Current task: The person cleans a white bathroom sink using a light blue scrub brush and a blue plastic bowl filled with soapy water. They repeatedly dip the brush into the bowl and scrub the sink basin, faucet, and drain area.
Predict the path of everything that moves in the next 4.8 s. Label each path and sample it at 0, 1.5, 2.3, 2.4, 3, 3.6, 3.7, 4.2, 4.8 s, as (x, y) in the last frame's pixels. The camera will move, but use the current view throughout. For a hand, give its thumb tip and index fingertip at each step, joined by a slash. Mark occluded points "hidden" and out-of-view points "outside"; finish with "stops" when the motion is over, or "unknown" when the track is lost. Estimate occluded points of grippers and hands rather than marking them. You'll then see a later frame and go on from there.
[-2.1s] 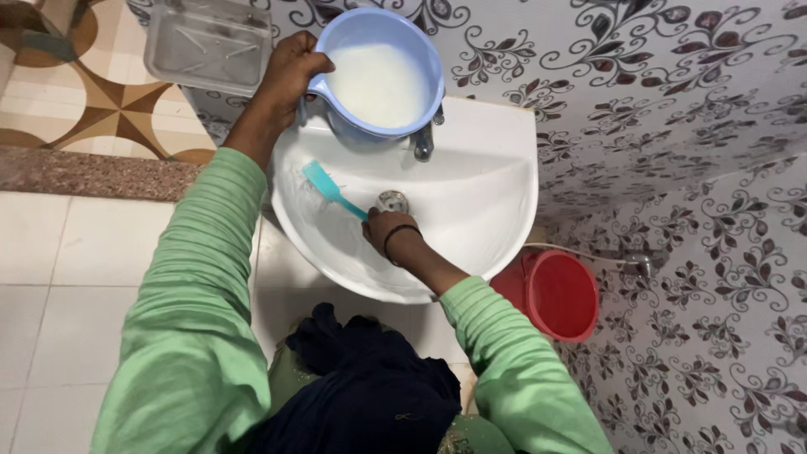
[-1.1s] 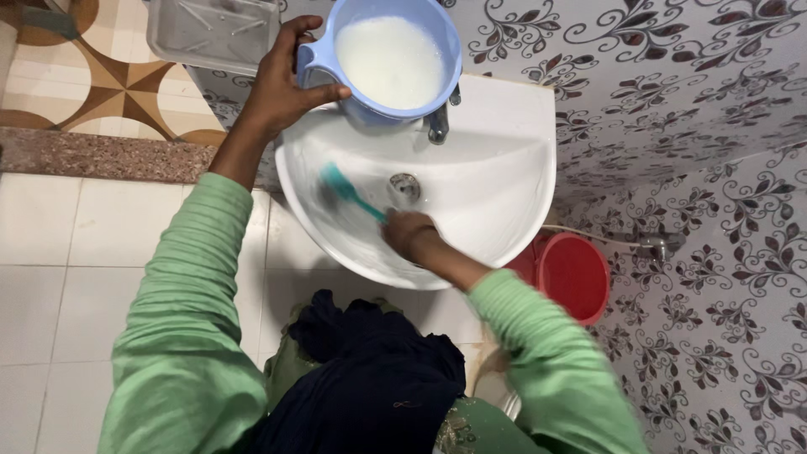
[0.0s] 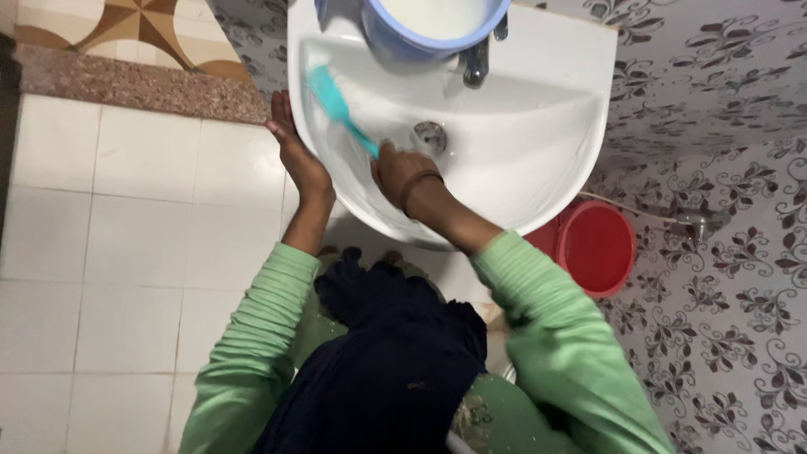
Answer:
turquoise scrub brush: (340, 113) (394, 128) (438, 184) (424, 187) (418, 180) (428, 155) (442, 148) (457, 163) (448, 177)
left hand: (266, 125)/(277, 91) (299, 115)/(289, 93) (429, 225)/(445, 198) (397, 223)/(409, 201) (380, 218)/(384, 196) (397, 200)/(396, 199) (428, 179)/(429, 180) (429, 191)/(428, 189) (415, 205)/(418, 199)
right hand: (372, 157)/(390, 157) (426, 179)/(427, 167) (469, 232)/(481, 183) (505, 224)/(510, 195) (573, 230)/(572, 213) (610, 194)/(585, 170) (608, 190)/(585, 163) (590, 199)/(599, 178) (601, 198)/(602, 186)

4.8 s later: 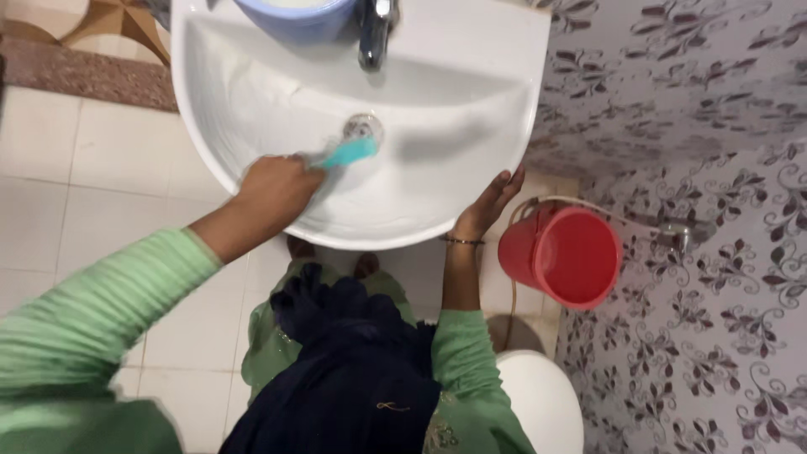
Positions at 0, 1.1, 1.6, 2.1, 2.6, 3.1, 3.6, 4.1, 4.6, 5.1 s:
turquoise scrub brush: (340, 156) (278, 165) (354, 203) (381, 159) (335, 161) (336, 143) (300, 125) (196, 81) (238, 114) (397, 137)
left hand: (302, 188)/(309, 181) (241, 201)/(243, 193) (308, 227)/(316, 219) (342, 184)/(347, 181) (301, 186)/(307, 185) (304, 155)/(304, 157) (254, 144)/(254, 145) (152, 129)/(153, 136) (185, 138)/(176, 135) (353, 165)/(360, 144)
right hand: (507, 176)/(521, 164) (500, 163)/(523, 153) (497, 364)/(469, 307) (477, 399)/(450, 368) (501, 169)/(512, 160) (492, 169)/(512, 157) (496, 166)/(517, 152) (501, 169)/(522, 150) (504, 175)/(525, 159) (494, 169)/(513, 152)

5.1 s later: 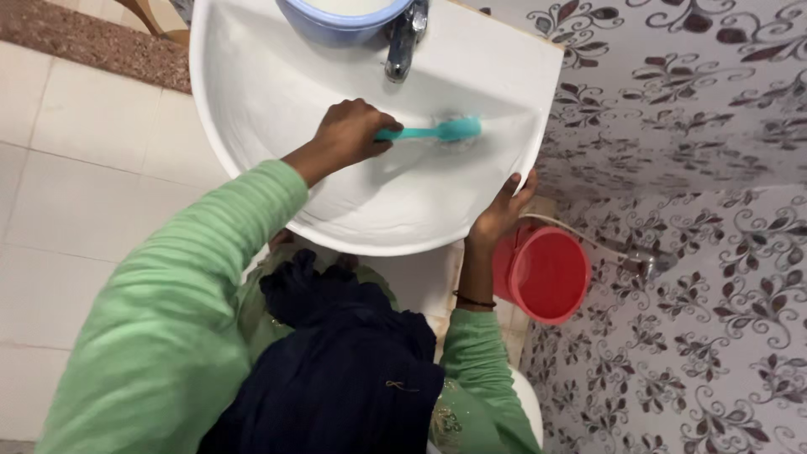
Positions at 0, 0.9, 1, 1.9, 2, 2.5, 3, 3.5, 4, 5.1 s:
turquoise scrub brush: (431, 131) (355, 122) (369, 119) (357, 155) (363, 127) (377, 112) (350, 85) (320, 90) (287, 96) (290, 82)
left hand: (383, 150)/(393, 131) (305, 131)/(311, 128) (320, 132)/(323, 133) (316, 171)/(309, 177) (325, 150)/(320, 156) (354, 138)/(349, 140) (321, 111)/(326, 113) (260, 149)/(263, 147) (260, 148)/(266, 143) (251, 136)/(251, 121)
right hand: (521, 178)/(534, 167) (518, 164)/(535, 159) (508, 166)/(534, 153) (527, 163)/(544, 155) (526, 162)/(545, 156) (515, 164)/(544, 149) (519, 157)/(543, 145) (521, 156)/(538, 146) (523, 157)/(537, 147) (524, 162)/(540, 152)

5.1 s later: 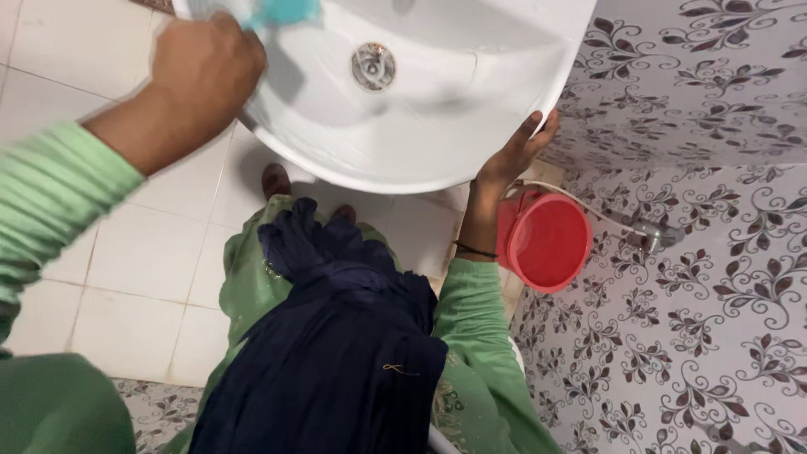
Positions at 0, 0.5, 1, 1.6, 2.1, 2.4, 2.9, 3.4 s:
turquoise scrub brush: (277, 13) (454, 67) (381, 47) outside (472, 93) (421, 105) (477, 73) outside
left hand: (235, 76)/(233, 58) (392, 88)/(408, 80) (328, 52)/(341, 49) (225, 8)/(230, 5) (427, 127)/(438, 98) (374, 126)/(395, 106) (417, 94)/(441, 81) (243, 43)/(257, 13)
right hand: (539, 121)/(557, 111) (540, 116)/(556, 107) (541, 122)/(558, 113) (550, 120)/(566, 110) (554, 122)/(564, 108) stops

